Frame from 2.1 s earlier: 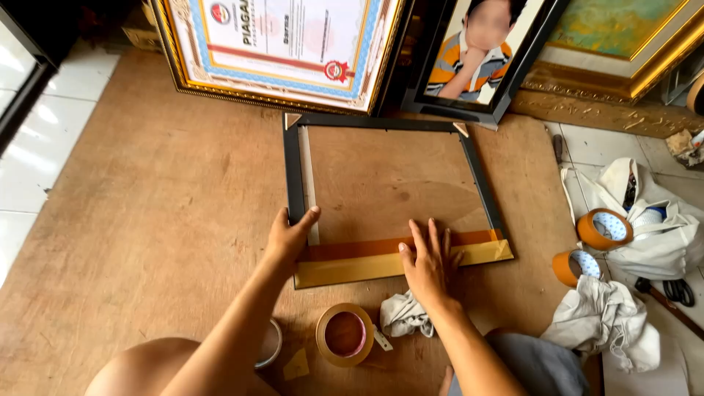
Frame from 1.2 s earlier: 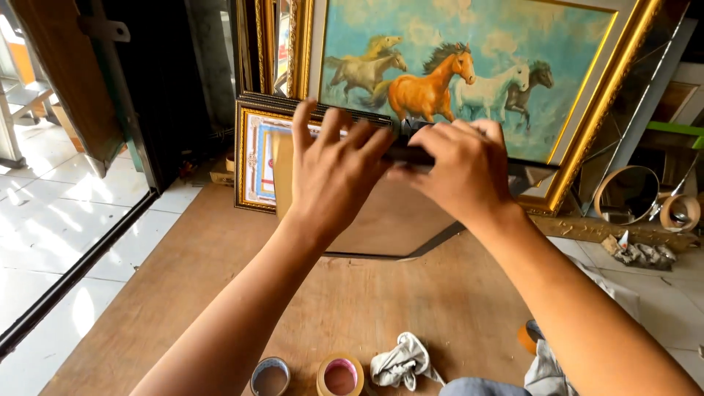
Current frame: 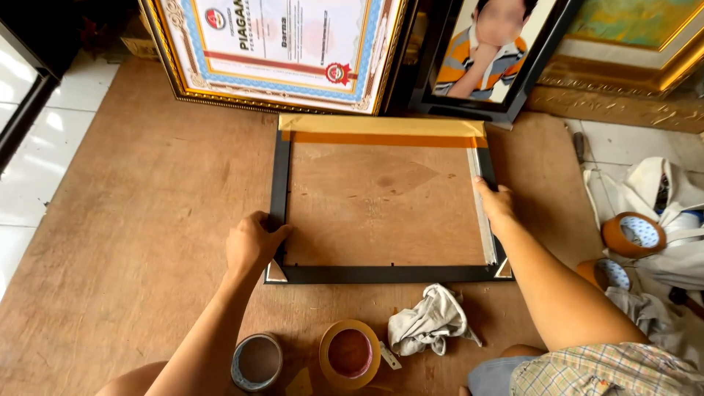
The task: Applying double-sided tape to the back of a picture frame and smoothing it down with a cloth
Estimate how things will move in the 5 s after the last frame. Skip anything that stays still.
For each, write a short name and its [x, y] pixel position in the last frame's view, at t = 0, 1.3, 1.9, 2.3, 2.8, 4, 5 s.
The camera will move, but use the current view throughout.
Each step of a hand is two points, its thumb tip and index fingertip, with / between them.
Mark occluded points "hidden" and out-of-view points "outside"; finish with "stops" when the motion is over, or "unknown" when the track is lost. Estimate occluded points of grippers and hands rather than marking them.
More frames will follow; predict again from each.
brown tape roll: [257, 362] [325, 343] [358, 308] [359, 294] [358, 289] stops
left hand: [289, 230]/[271, 223] [323, 361]/[318, 346] [365, 326]/[356, 321] [368, 314]/[358, 309] [363, 311]/[355, 304] [362, 314]/[356, 308] [357, 311]/[353, 307]
right hand: [475, 175]/[484, 186] [351, 385]/[354, 342] [377, 316]/[375, 277] [380, 307]/[378, 268] [378, 303]/[385, 261] [390, 287]/[388, 258] [387, 292]/[387, 263]

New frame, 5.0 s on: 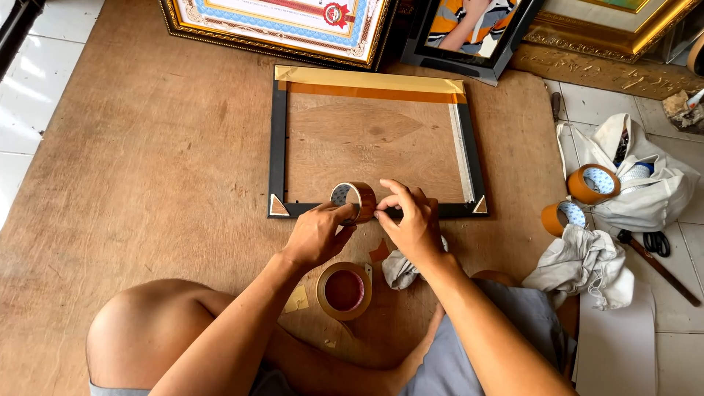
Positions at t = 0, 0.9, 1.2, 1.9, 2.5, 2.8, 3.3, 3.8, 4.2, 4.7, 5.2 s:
brown tape roll: [353, 204] [355, 205] [353, 203] [302, 189] [333, 186] [328, 181] stops
left hand: [350, 230]/[347, 226] [354, 230]/[352, 225] [353, 228]/[351, 225] [308, 194]/[306, 179] [341, 205]/[338, 173] [335, 197]/[327, 167] stops
right hand: [378, 213]/[379, 184] [381, 215]/[382, 188] [379, 212]/[378, 195] [475, 176]/[476, 177] [486, 190]/[489, 192] [483, 191]/[485, 192] [484, 193]/[486, 193] [482, 192]/[484, 192] [480, 193]/[508, 181] [480, 184]/[483, 195] [474, 184]/[486, 190]

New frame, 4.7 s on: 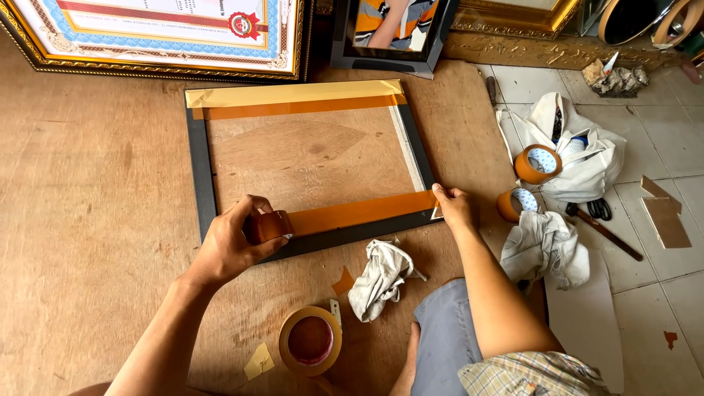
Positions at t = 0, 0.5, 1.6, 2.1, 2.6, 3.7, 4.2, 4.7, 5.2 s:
brown tape roll: [267, 228] [265, 227] [270, 227] [271, 227] [280, 216] [284, 228] [292, 229] [287, 231] [284, 230]
small white cloth: [381, 278] [381, 278] [424, 244] [423, 241] [425, 243] [422, 243] [412, 252] [414, 252] [386, 240]
left hand: [282, 246]/[269, 213] [281, 244]/[268, 213] [290, 240]/[281, 212] [291, 242]/[282, 212] [294, 216]/[276, 189] [303, 234]/[297, 214] [299, 225]/[300, 218] [303, 234]/[296, 214] [303, 233]/[295, 214]
right hand: [433, 185]/[438, 195] [427, 187]/[440, 190] [431, 208]/[439, 191] [417, 195]/[430, 198] [427, 198]/[438, 190] [427, 199]/[444, 190] [395, 211]/[395, 204] [414, 231]/[415, 209] [352, 207]/[364, 214]

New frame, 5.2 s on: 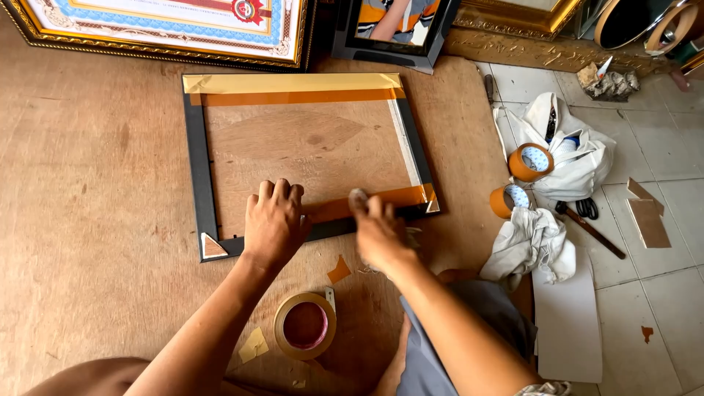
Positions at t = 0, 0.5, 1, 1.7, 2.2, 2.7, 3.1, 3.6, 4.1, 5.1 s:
brown tape roll: [286, 216] [288, 215] [284, 218] [164, 242] [170, 240] [181, 236] [180, 238] [175, 238] [188, 229] [181, 232]
small white cloth: [385, 229] [408, 255] [386, 241] [395, 234] [393, 230] [370, 236] [298, 243] [352, 238] [305, 234] [287, 253]
left hand: [305, 219]/[297, 200] [306, 217]/[298, 201] [305, 220]/[296, 199] [179, 229]/[170, 215] [206, 232]/[191, 200] [213, 224]/[201, 202] [205, 226]/[199, 206] [201, 230]/[198, 200] [210, 218]/[218, 191] [199, 224]/[206, 200]
right hand: [356, 194]/[365, 203] [412, 213]/[419, 197] [340, 232]/[325, 209] [362, 228]/[346, 200] [368, 241]/[346, 200] [332, 243]/[295, 224] [264, 249]/[221, 241] [313, 242]/[292, 222] [263, 244]/[230, 234] [250, 240]/[218, 222]

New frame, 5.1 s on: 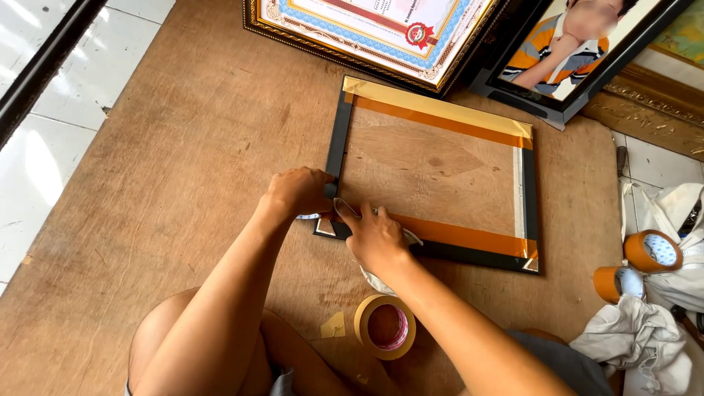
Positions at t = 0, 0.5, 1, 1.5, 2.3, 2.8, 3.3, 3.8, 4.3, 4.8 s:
brown tape roll: [310, 207] [311, 206] [311, 205] [309, 206] [305, 206] [306, 205] [308, 205] [309, 205] [311, 204] [297, 201]
small white cloth: [387, 255] [384, 249] [381, 225] [389, 238] [465, 297] [451, 284] [454, 285] [480, 296] [469, 275] [495, 272]
left hand: [328, 205]/[335, 187] [328, 207]/[334, 183] [317, 194]/[327, 187] [317, 190]/[325, 189] [316, 193]/[323, 190] [317, 197]/[328, 190] [319, 197]/[328, 191] [320, 196]/[328, 192] [327, 189]/[332, 192] [351, 199]/[354, 180]
right hand: [359, 233]/[338, 208] [350, 227]/[333, 217] [351, 233]/[318, 222] [339, 239]/[318, 226] [488, 259]/[488, 234] [418, 248]/[398, 221] [419, 251]/[402, 232] [500, 272]/[497, 241] [419, 254]/[401, 226] [475, 273]/[491, 246]

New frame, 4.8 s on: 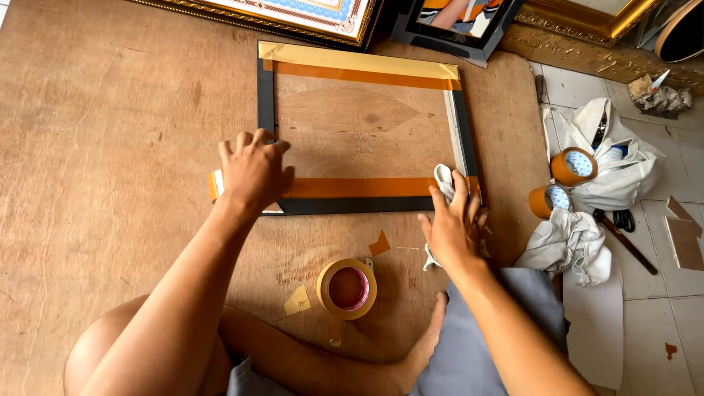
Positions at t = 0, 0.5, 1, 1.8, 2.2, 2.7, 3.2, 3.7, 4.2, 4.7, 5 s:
brown tape roll: [228, 185] [232, 187] [232, 187] [237, 190] [237, 191] [236, 190] [233, 189] [237, 191] [342, 226] [360, 269] [349, 271]
small white cloth: [442, 215] [454, 225] [454, 225] [454, 225] [454, 225] [454, 225] [454, 225] [454, 225] [454, 225] [429, 243] [409, 298]
small metal cutter blade: [368, 264] [371, 263] [372, 251] [278, 199] [261, 191] [263, 190] [263, 205] [343, 232] [354, 257] hidden hidden
left hand: [287, 172]/[287, 152] [348, 288]/[364, 271] [327, 193]/[318, 194] [260, 184]/[253, 168] [246, 163]/[256, 168] [248, 166]/[258, 168] [248, 166]/[257, 170] [254, 188]/[263, 185] [350, 244]/[358, 228] [354, 316]/[362, 274] [331, 298]/[343, 278]
right hand: [423, 220]/[433, 191] [383, 270]/[386, 262] [383, 261]/[377, 247] [270, 196]/[275, 203] [251, 192]/[255, 194] [255, 188]/[259, 192] [260, 217]/[267, 225] [345, 234]/[348, 240] [354, 253]/[360, 256] [423, 245]/[421, 228] [398, 292]/[405, 274]

